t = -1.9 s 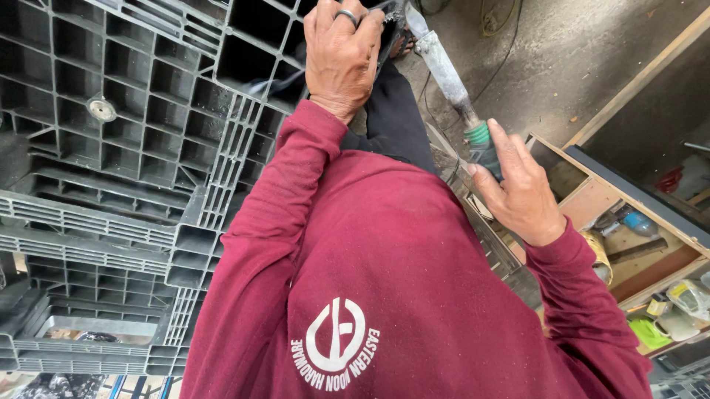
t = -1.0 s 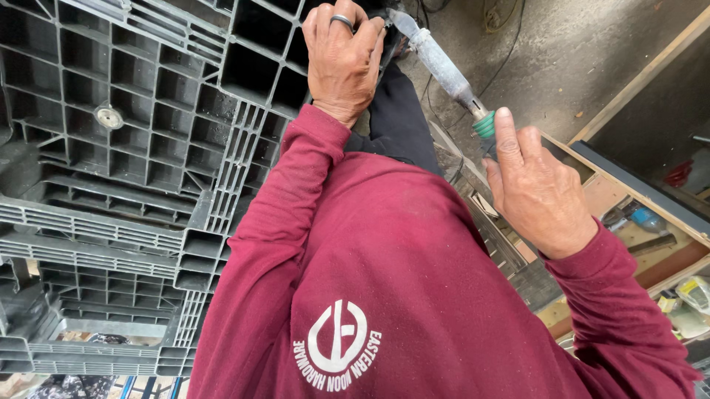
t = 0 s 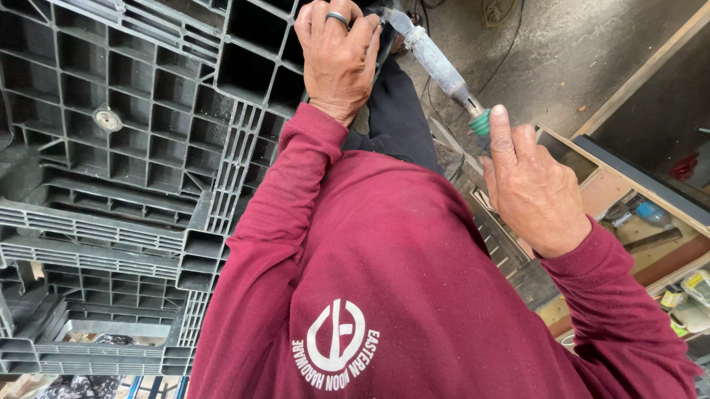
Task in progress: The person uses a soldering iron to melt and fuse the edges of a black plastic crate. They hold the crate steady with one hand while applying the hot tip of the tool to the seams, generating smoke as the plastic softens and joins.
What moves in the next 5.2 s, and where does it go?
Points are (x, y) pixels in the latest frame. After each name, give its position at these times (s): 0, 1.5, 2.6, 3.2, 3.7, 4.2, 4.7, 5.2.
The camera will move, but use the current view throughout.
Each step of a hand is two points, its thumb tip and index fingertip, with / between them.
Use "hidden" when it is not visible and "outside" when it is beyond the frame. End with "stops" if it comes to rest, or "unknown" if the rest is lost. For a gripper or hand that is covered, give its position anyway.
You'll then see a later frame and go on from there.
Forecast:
soldering iron with green and black handle: (466, 100) (465, 100) (509, 75) (517, 73) (572, 39) outside outside outside
left hand: (380, 23)/(374, 17) (379, 30)/(374, 24) (391, 31)/(388, 26) (401, 10)/(357, 2) (406, 2)/(388, 15) outside/(389, 8) outside outside
right hand: (486, 164)/(501, 107) (482, 163)/(498, 108) (559, 125)/(554, 70) (542, 142)/(545, 89) (583, 130)/(569, 75) (623, 104)/(602, 39) (628, 14)/outside outside

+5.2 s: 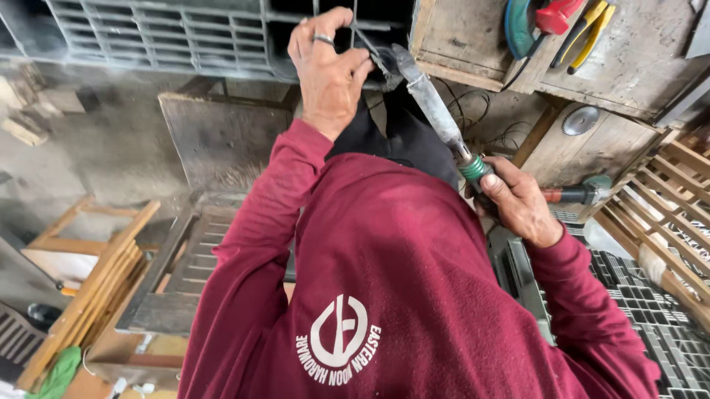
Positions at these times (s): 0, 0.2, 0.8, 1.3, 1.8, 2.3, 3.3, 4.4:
soldering iron with green and black handle: (456, 144) (468, 139) (466, 135) (455, 134) (452, 135) (453, 131) (459, 139) (461, 126)
left hand: (370, 69)/(362, 60) (370, 71)/(362, 64) (375, 68)/(379, 45) (373, 65)/(374, 52) (374, 60)/(373, 41) (373, 63)/(371, 52) (367, 62)/(360, 54) (372, 57)/(368, 51)
right hand: (484, 178)/(470, 166) (504, 168)/(489, 161) (498, 160)/(494, 146) (485, 162)/(488, 144) (479, 163)/(485, 145) (479, 159)/(485, 141) (488, 164)/(481, 161) (492, 145)/(479, 147)

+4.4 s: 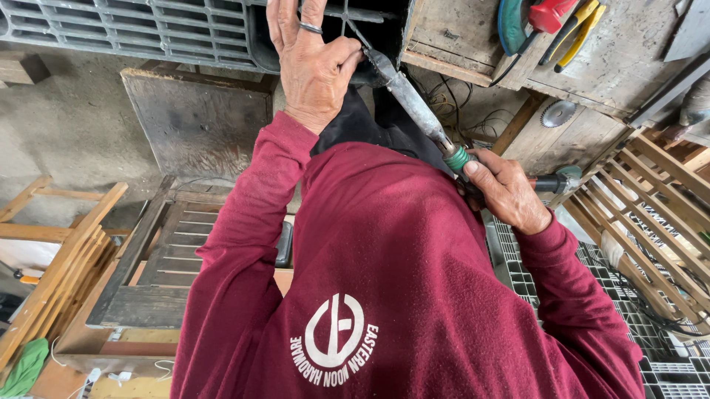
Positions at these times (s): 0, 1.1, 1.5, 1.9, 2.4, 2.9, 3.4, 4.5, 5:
soldering iron with green and black handle: (442, 140) (446, 134) (448, 132) (449, 131) (463, 137) (459, 130) (463, 125) (470, 115) (476, 113)
left hand: (354, 58)/(351, 52) (355, 56)/(351, 49) (356, 55)/(353, 49) (356, 53)/(352, 46) (355, 51)/(353, 34) (354, 55)/(363, 29) (357, 52)/(362, 33) (351, 54)/(357, 31) (351, 52)/(356, 33)
right hand: (471, 164)/(457, 162) (475, 157)/(464, 160) (478, 154)/(467, 162) (479, 153)/(469, 163) (500, 164)/(479, 168) (498, 152)/(489, 176) (504, 142)/(491, 171) (510, 127)/(495, 153) (516, 127)/(501, 154)

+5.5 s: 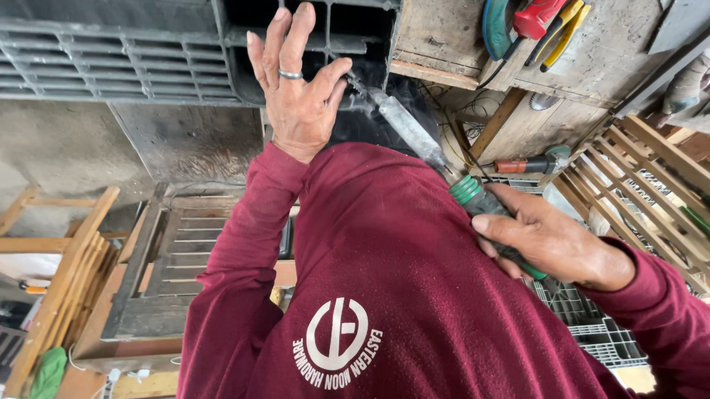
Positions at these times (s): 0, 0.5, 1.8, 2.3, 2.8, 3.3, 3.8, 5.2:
soldering iron with green and black handle: (450, 175) (419, 178) (413, 184) (412, 182) (427, 178) (433, 156) (421, 156) (430, 162)
left hand: (344, 81)/(344, 74) (336, 71)/(340, 64) (330, 68)/(337, 69) (328, 68)/(336, 67) (328, 71)/(336, 69) (319, 77)/(315, 62) (319, 75)/(311, 55) (327, 76)/(319, 61)
right hand: (482, 222)/(475, 227) (445, 204)/(440, 234) (445, 207)/(413, 210) (442, 206)/(408, 215) (446, 223)/(441, 206) (461, 211)/(468, 150) (456, 210)/(462, 156) (469, 215)/(478, 158)

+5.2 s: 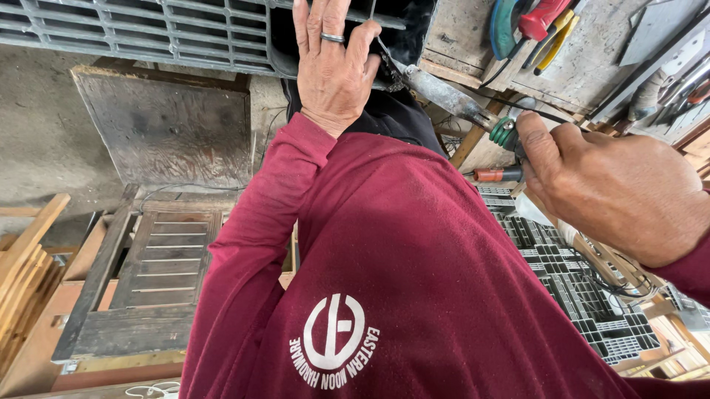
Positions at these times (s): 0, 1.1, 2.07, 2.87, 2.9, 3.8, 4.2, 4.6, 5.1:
soldering iron with green and black handle: (488, 122) (493, 115) (498, 114) (498, 112) (497, 112) (509, 95) (515, 98) (530, 95) (492, 106)
right hand: (527, 170)/(537, 114) (534, 159)/(537, 99) (537, 160)/(548, 99) (544, 153)/(550, 96) (542, 153)/(548, 95) (558, 137)/(559, 84) (573, 138)/(568, 93) (556, 157)/(561, 113) (494, 159)/(493, 129)

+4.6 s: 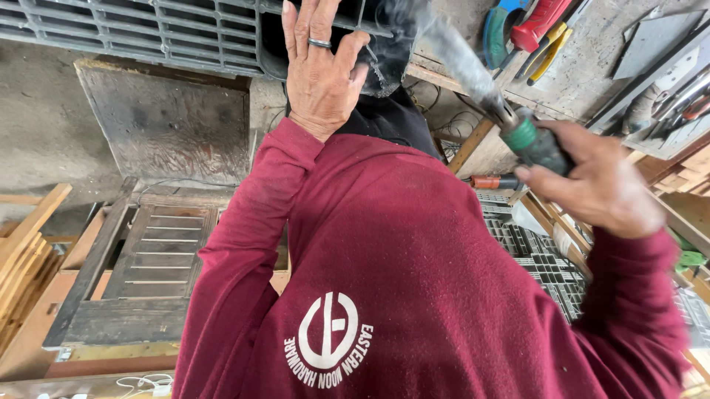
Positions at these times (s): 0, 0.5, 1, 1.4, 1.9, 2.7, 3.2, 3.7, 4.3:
soldering iron with green and black handle: (501, 113) (467, 122) (473, 146) (467, 135) (447, 137) (465, 100) (485, 75) (477, 65) outside
left hand: (357, 58)/(359, 44) (355, 62)/(355, 37) (355, 64)/(356, 37) (358, 63)/(356, 39) (352, 54)/(354, 27) (356, 67)/(352, 41) (426, 10)/outside unknown
right hand: (524, 176)/(532, 132) (467, 174)/(469, 144) (500, 191)/(503, 146) (493, 182)/(499, 140) (472, 189)/(482, 151) (456, 156)/(461, 133) (470, 137)/(476, 111) (448, 118)/(467, 96) (457, 47)/(495, 20)

